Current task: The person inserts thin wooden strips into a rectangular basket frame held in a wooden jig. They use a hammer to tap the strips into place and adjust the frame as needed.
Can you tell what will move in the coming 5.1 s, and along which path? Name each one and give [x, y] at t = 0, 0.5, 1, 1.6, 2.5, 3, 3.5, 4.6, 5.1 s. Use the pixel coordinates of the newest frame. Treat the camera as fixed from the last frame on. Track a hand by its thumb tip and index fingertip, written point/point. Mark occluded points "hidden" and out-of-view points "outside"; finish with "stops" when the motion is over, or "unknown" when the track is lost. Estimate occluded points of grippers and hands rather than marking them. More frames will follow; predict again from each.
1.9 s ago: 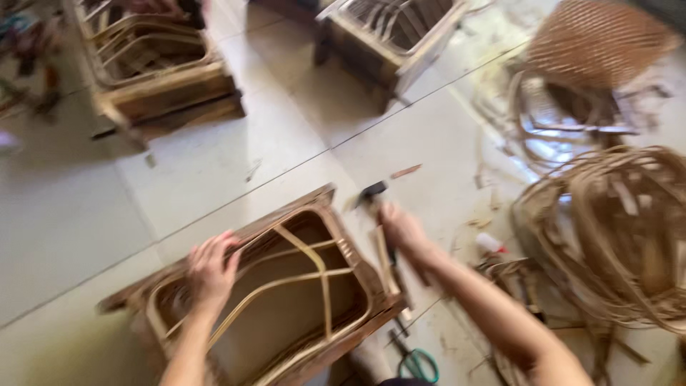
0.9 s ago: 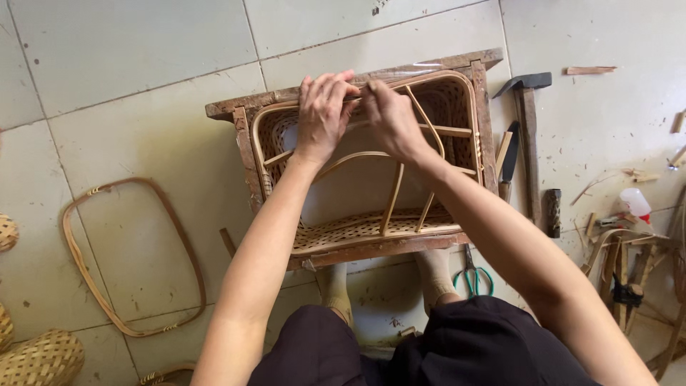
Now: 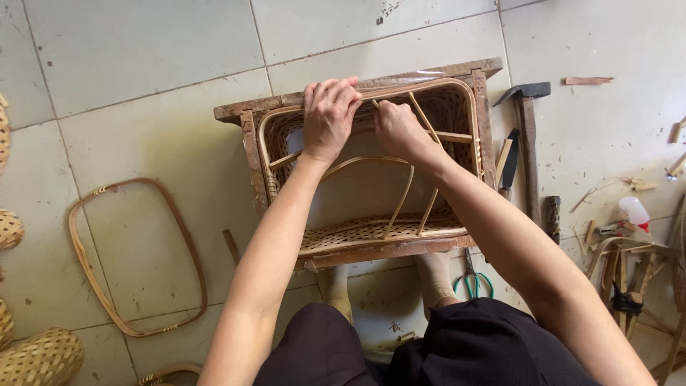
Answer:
thin bamboo strip: [412, 172] [414, 155] stops
thin bamboo strip: [503, 161] [507, 183] [510, 198] [510, 205] [402, 183] [379, 181] [378, 181] [398, 161] [398, 161]
left hand: [360, 98]/[352, 100] [346, 104]/[348, 99] [339, 101]/[339, 98] [335, 103]/[333, 99] [338, 104]/[336, 102] [337, 103]/[332, 102] [338, 103]/[333, 100] [308, 102]/[309, 96] [307, 104]/[309, 96]
right hand: [377, 111]/[385, 123] [443, 110]/[434, 97] [504, 149]/[519, 143] [509, 156]/[501, 135] [411, 66]/[392, 80] [360, 113]/[360, 116] [353, 125]/[360, 122] [603, 238]/[603, 234] [556, 264]/[559, 261]

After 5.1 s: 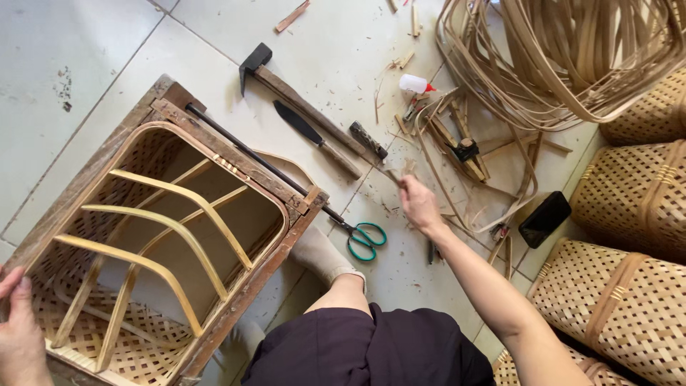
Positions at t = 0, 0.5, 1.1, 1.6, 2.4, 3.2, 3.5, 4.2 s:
claw hammer with wooden handle: [292, 102] [292, 102] [292, 102] [292, 102] [292, 102] [254, 81] [63, 281] [17, 314]
thin bamboo strip: [394, 180] [386, 194] [35, 373] [97, 343] [70, 358] stops
left hand: [29, 285]/[26, 277] [36, 288]/[28, 278] [10, 299]/[1, 297] [7, 307]/[1, 302] [6, 327]/[4, 313] outside/[77, 372] outside/[102, 376] outside/[106, 375]
right hand: [403, 188]/[404, 183] [376, 144]/[358, 143] outside [38, 301]/[56, 297] [81, 296]/[53, 287] [261, 113]/[259, 89] [99, 283]/[49, 290] [64, 320]/outside

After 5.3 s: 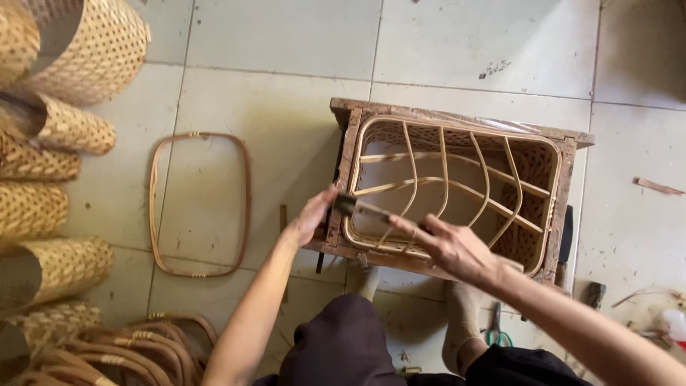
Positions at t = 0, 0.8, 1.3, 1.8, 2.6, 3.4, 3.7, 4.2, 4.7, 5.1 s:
claw hammer with wooden handle: [377, 214] [391, 192] [432, 276] [448, 295] [513, 303] [575, 304] [589, 278] [634, 159] [598, 152] [526, 126]
left hand: [329, 187]/[333, 186] [354, 206]/[344, 184] [363, 259]/[374, 240] [361, 256]/[386, 244] [361, 252]/[399, 243] [359, 252]/[399, 244] [358, 249]/[398, 242] [360, 252]/[397, 241] [406, 144]/[428, 127] [423, 118]/[431, 117]
right hand: [430, 233]/[396, 214] [435, 232]/[407, 201] [477, 315]/[444, 278] [479, 334]/[469, 292] [521, 351]/[521, 314] [568, 347]/[579, 322] [580, 318]/[591, 294] [596, 206]/[616, 175] [574, 194]/[584, 160] [521, 180]/[516, 145]

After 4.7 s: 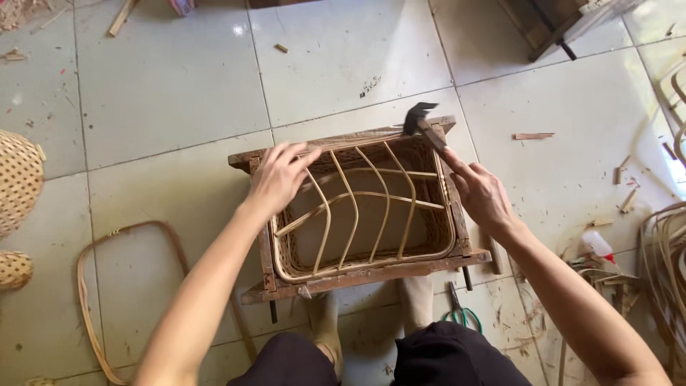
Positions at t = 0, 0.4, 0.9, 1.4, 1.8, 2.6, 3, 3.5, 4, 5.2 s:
wooden jig holding woven basket frame: [359, 207] [359, 207] [359, 207] [359, 207] [359, 207] [359, 207] [359, 207] [359, 207] [359, 207] [367, 190]
claw hammer with wooden handle: [434, 139] [368, 138] [367, 129] [455, 144] [466, 170] [300, 150] [283, 183] [406, 130] [369, 132] [504, 162]
left hand: [304, 173]/[316, 153] [313, 145]/[320, 142] [315, 144]/[318, 144] [316, 146]/[320, 145] [309, 148]/[312, 142] [272, 183]/[265, 179] [274, 231]/[257, 199] [300, 182]/[294, 151] [292, 175]/[302, 148] [253, 207]/[254, 203]
right hand: [450, 173]/[444, 144] [404, 176]/[386, 148] [401, 172]/[382, 143] [473, 182]/[468, 152] [484, 204]/[478, 177] [347, 179]/[321, 152] [332, 200]/[298, 185] [431, 177]/[416, 148] [413, 167]/[402, 146] [481, 200]/[488, 198]

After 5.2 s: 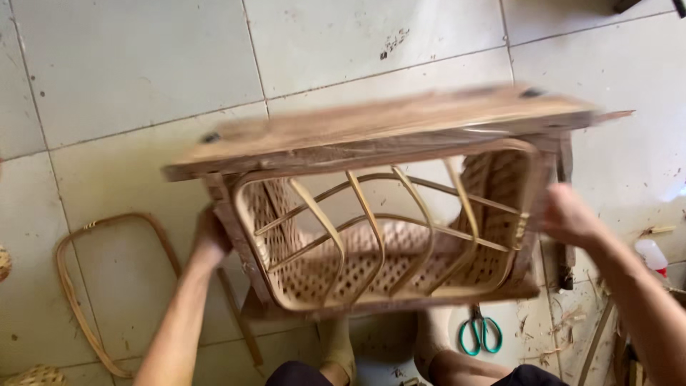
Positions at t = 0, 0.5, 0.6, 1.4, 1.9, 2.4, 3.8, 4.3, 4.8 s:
wooden jig holding woven basket frame: [384, 204] [391, 198] [381, 205] [381, 224] stops
claw hammer with wooden handle: [565, 182] [565, 182] [565, 182] [579, 167] [525, 245] [423, 299] outside [580, 260] [654, 352]
left hand: [243, 216]/[244, 209] [240, 240]/[233, 228] [243, 241]/[235, 227] [273, 195]/[231, 172] [279, 198]/[233, 176] [269, 197]/[225, 177] [249, 204]/[232, 185] [238, 203]/[240, 186] [256, 223]/[256, 199]
right hand: [519, 216]/[529, 213] [536, 183]/[541, 170] [518, 193]/[523, 178] [566, 170]/[578, 165] [530, 220]/[540, 219] [416, 308]/[433, 313] [381, 232]/[385, 229] [579, 159]/[592, 159] [522, 186]/[520, 178]

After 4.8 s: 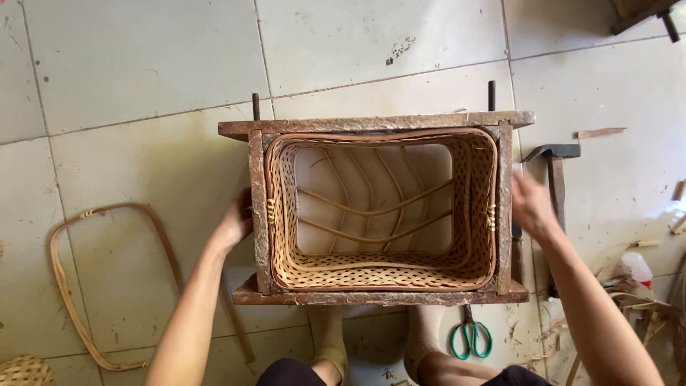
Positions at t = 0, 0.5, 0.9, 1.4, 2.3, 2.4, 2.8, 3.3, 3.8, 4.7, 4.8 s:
wooden jig holding woven basket frame: [381, 209] [378, 173] [372, 189] [365, 209] stops
claw hammer with wooden handle: [556, 191] [556, 191] [556, 191] [556, 191] [566, 158] [536, 139] [414, 133] [425, 125] [522, 143] [545, 214] [547, 215]
left hand: [256, 212]/[257, 189] [213, 202]/[209, 195] [224, 229]/[219, 212] [211, 208]/[212, 196] [331, 120]/[348, 117] [336, 118]/[346, 117] [335, 118]/[344, 114] [333, 117]/[346, 113] [322, 146]/[332, 131] [287, 304]/[274, 281] [284, 302]/[271, 279]
right hand: [517, 182]/[515, 175] [518, 192]/[519, 188] [521, 201]/[519, 174] [480, 189]/[479, 174] [553, 163]/[558, 147] [530, 152]/[525, 132] [421, 152]/[418, 106] [434, 146]/[430, 106] [511, 165]/[524, 138] [536, 221]/[556, 207] [532, 223]/[547, 210]

